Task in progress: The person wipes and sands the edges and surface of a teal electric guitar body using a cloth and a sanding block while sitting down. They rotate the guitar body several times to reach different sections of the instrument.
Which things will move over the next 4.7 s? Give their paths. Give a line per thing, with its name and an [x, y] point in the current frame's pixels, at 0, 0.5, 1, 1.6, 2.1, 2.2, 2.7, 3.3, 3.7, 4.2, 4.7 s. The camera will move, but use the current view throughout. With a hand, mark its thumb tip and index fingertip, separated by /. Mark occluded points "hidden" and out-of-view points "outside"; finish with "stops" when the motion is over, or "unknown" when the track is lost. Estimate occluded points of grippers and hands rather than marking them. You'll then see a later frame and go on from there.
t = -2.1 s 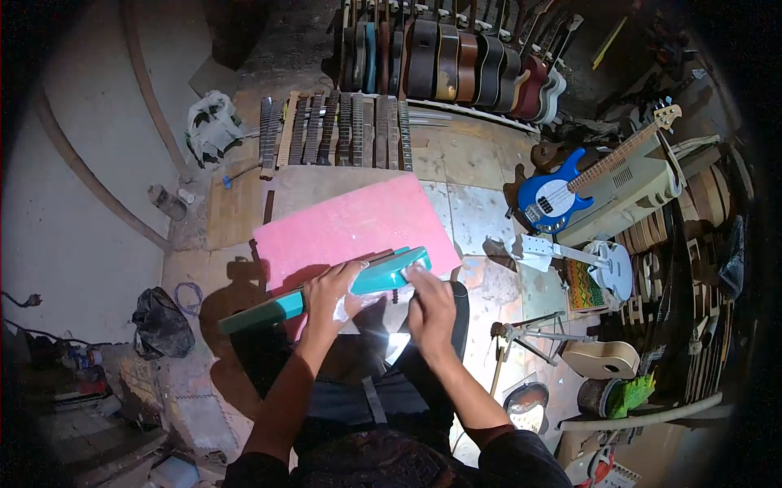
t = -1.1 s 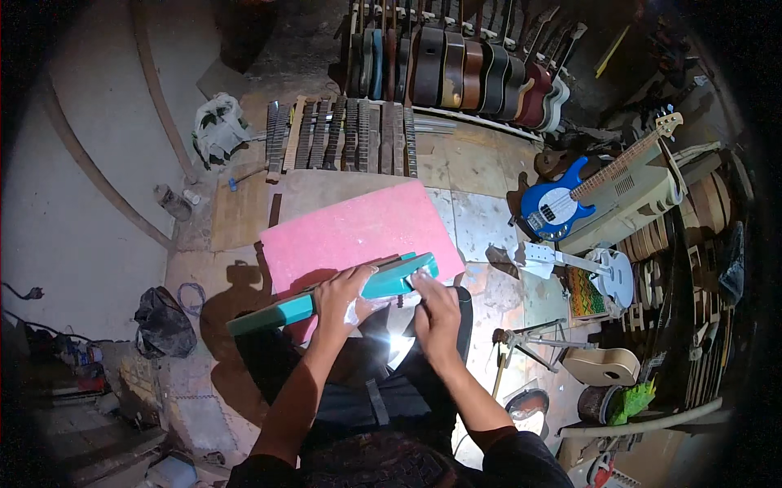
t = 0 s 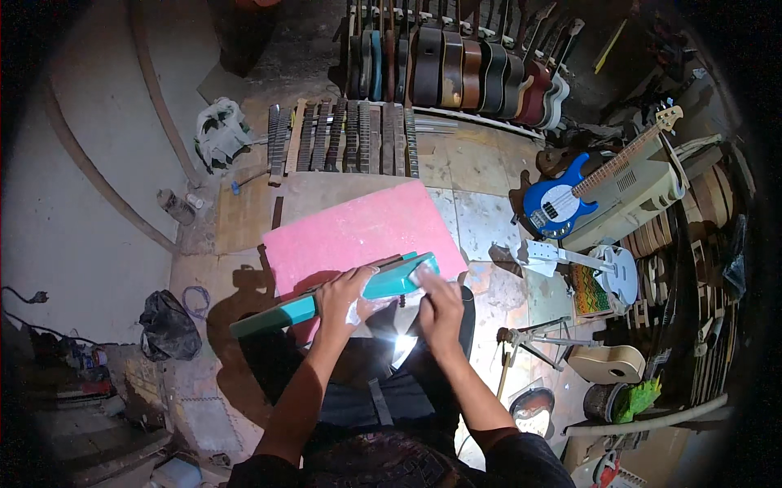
small sanding block: [422, 274] [440, 262] [414, 274] [422, 266] [430, 269] [443, 266] [404, 291] [440, 266] [427, 275] [436, 269] [427, 268]
right hand: [431, 297]/[421, 272] [438, 286]/[434, 260] [429, 297]/[419, 270] [435, 295]/[423, 269] [439, 298]/[426, 274] [446, 291]/[434, 266] [423, 314]/[408, 289] [442, 292]/[437, 266] [433, 305]/[426, 276] [437, 299]/[433, 269] [433, 298]/[427, 267]

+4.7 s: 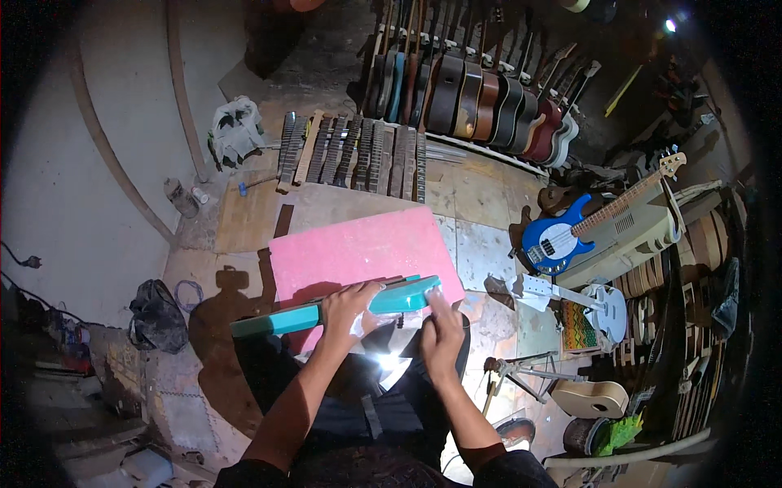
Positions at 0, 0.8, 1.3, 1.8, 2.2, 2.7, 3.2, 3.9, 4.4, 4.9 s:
small sanding block: [433, 293] [439, 287] [445, 289] [445, 285] [447, 292] [428, 296] [445, 289] [430, 294] [446, 291] [414, 294]

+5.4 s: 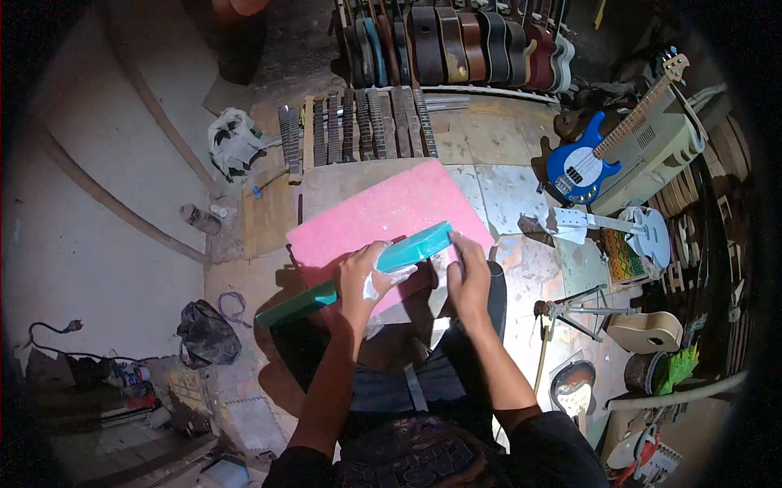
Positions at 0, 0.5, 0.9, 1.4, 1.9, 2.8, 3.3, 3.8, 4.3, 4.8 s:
small sanding block: [453, 238] [434, 251] [452, 238] [436, 249] [455, 233] [457, 232] [443, 240] [457, 229] [445, 237] [459, 231]

